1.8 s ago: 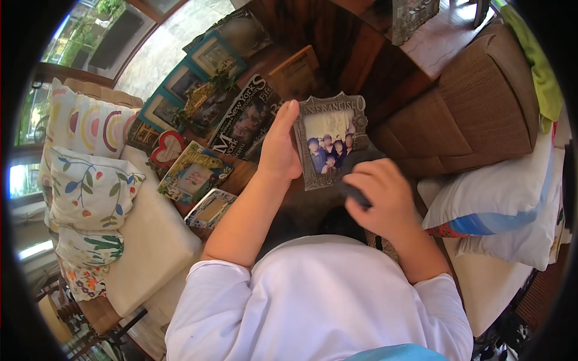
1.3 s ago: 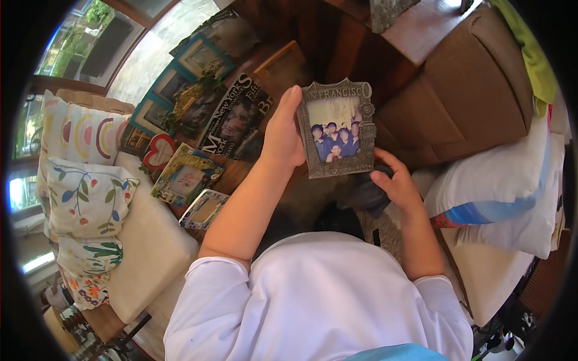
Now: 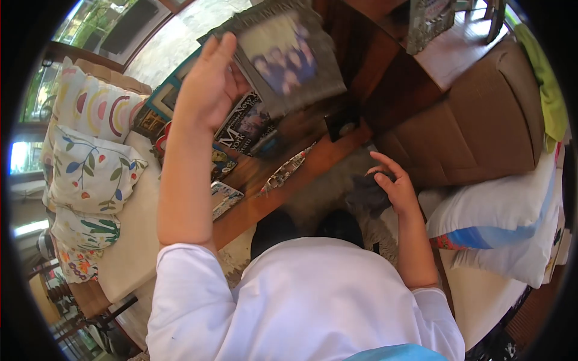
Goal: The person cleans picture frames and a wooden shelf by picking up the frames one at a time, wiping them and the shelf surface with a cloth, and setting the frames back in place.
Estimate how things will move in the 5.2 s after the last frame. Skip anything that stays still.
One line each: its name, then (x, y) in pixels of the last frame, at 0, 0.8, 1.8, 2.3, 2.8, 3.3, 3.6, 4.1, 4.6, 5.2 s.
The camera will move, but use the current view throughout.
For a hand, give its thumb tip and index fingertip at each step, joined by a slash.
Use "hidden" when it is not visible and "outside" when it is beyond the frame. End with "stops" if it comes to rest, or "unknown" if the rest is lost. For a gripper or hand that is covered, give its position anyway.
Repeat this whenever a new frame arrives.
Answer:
dark gray cleaning cloth: (367, 194) (333, 185) (322, 185) (323, 186) (324, 185) (324, 185) (324, 184) (324, 184) (324, 185) hidden
left hand: (230, 34)/(244, 33) (246, 42)/(248, 37) (258, 48)/(261, 40) (258, 49)/(260, 43) (256, 47)/(255, 40) (255, 47)/(254, 40) (260, 48)/(261, 41) (260, 48)/(260, 38) (296, 57)/(293, 46) (295, 66)/(294, 60)
right hand: (373, 177)/(372, 155) (329, 189)/(331, 153) (320, 188)/(321, 148) stops

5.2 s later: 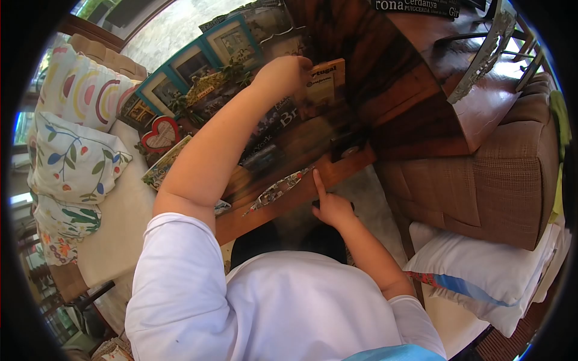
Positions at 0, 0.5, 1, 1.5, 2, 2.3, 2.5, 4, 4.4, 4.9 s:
dark gray cleaning cloth: hidden hidden hidden (324, 217) (299, 215) (299, 219) (301, 222) (329, 230) (329, 231) (331, 224)
Jamaica picture frame with palm trees: (213, 93) (213, 93) (213, 93) (213, 93) (213, 93) (213, 93) (213, 93) (213, 93) (216, 95) (193, 83)
small ornate metal picture frame: (279, 189) (279, 189) (279, 189) (279, 189) (282, 188) (281, 191) (280, 194) (267, 200) stops
left hand: (307, 75)/(307, 67) (395, 265)/(440, 262) (293, 294)/(346, 279) (262, 217)/(259, 192) (262, 208)/(265, 185) (259, 210)/(264, 189) (259, 214)/(261, 192) (191, 107)/(183, 85) (191, 106)/(190, 89) (169, 95)/(166, 78)

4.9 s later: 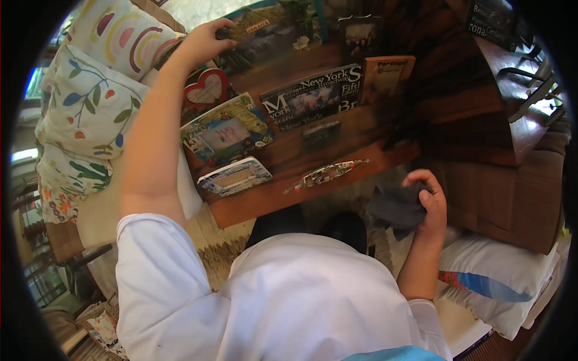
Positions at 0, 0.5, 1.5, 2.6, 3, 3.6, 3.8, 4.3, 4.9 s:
dark gray cleaning cloth: (396, 208) (376, 182) (364, 113) (325, 116) (426, 93) (293, 18) (305, 34) (319, 33) (316, 64)
Jamaica picture frame with palm trees: (264, 39) (359, 99) (342, 92) (332, 86) (252, 73) (174, 73) (176, 66) (179, 67) (147, 76)
left hand: (234, 45)/(231, 28) (286, 83)/(313, 35) (294, 75)/(306, 78) (276, 75)/(298, 81) (195, 79)/(219, 72) (138, 85)/(160, 75) (142, 77)/(162, 71) (146, 75)/(165, 68) (117, 94)/(137, 82)
right hand: (422, 195)/(410, 171) (411, 151)/(405, 118) (368, 119)/(377, 89) (321, 149)/(309, 124) (440, 81)/(441, 53) outside (300, 17)/(294, 10) (314, 23)/(313, 14) (316, 67)/(313, 52)

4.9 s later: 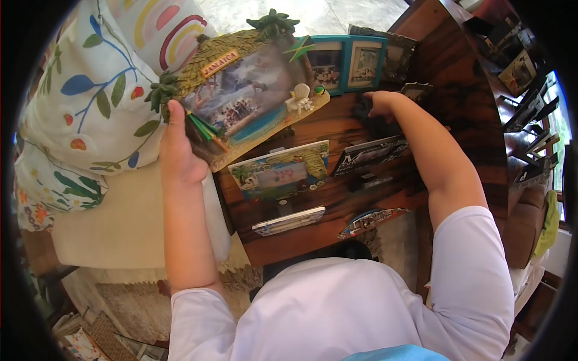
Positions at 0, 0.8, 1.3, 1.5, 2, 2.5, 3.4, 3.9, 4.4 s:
dark gray cleaning cloth: (367, 113) (365, 124) (348, 120) (307, 122) (358, 119) (362, 121) (423, 123) (421, 113) (461, 183)
Jamaica picture frame with palm trees: (237, 92) (223, 97) (240, 88) (239, 86) (231, 90) (248, 74) (366, 95) (363, 99) (358, 100)
left hand: (169, 100)/(194, 89) (151, 117)/(178, 95) (189, 99)/(199, 92) (189, 101)/(197, 94) (181, 105)/(193, 99) (193, 83)/(201, 79) (345, 73)/(342, 68) (343, 95)/(333, 79) (338, 95)/(331, 81)
right hand: (370, 118)/(364, 100) (361, 124)/(354, 112) (355, 123)/(344, 105) (322, 129)/(309, 115) (363, 113)/(355, 107) (372, 121)/(358, 108) (415, 87)/(406, 75) (421, 76)/(418, 65) (488, 157)/(475, 140)

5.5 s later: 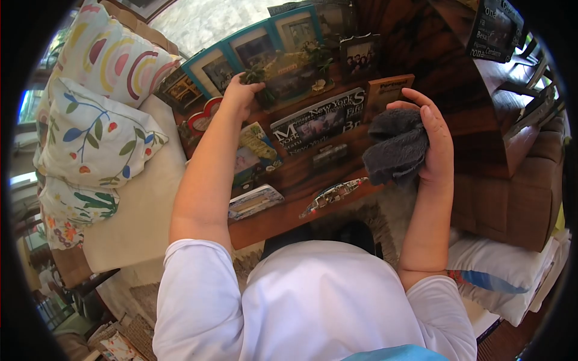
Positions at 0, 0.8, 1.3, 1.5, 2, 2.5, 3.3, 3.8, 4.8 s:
dark gray cleaning cloth: (396, 147) (342, 98) (285, 106) (278, 106) (358, 137) (466, 168) (358, 245) (397, 222) (369, 217)
black New York picture frame: (320, 124) (328, 118) (309, 123) (300, 129) (344, 125) (373, 135) (348, 180) (335, 175) (355, 149)
left hand: (263, 82)/(252, 74) (305, 124)/(304, 107) (263, 127)/(263, 96) (231, 151)/(250, 120) (287, 123)/(327, 114) (369, 157)/(387, 131) (300, 228)/(357, 203) (288, 240)/(338, 190) (307, 191)/(348, 157)
right hand: (426, 106)/(406, 91) (347, 116)/(357, 84) (298, 126)/(280, 85) (295, 130)/(265, 74) (363, 178)/(354, 146) (455, 183)/(469, 163) (374, 262)/(361, 266) (399, 236)/(391, 232) (374, 244)/(361, 244)

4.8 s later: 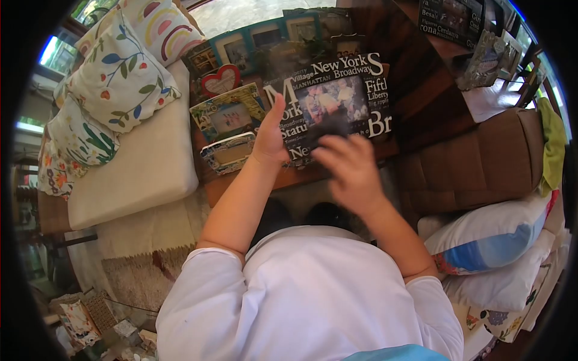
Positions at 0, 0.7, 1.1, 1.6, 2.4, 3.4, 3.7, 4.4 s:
dark gray cleaning cloth: (331, 132) (368, 175) (369, 183) (354, 187) (344, 187) (415, 157) (414, 160) (318, 120)
black New York picture frame: (331, 106) (341, 111) (351, 119) (354, 117) (366, 130) (354, 130) (345, 134) (277, 139)
left hand: (279, 91)/(316, 88) (279, 92)/(314, 89) (294, 101)/(323, 98) (299, 99)/(329, 97) (316, 109)/(338, 112) (308, 110)/(327, 112) (295, 102)/(306, 101) (317, 116)/(341, 127)
right hand: (339, 170)/(322, 154) (420, 143)/(384, 125) (406, 157)/(383, 139) (349, 175)/(351, 152) (336, 176)/(335, 157) (404, 155)/(407, 137) (405, 166)/(411, 141) (343, 139)/(315, 109)

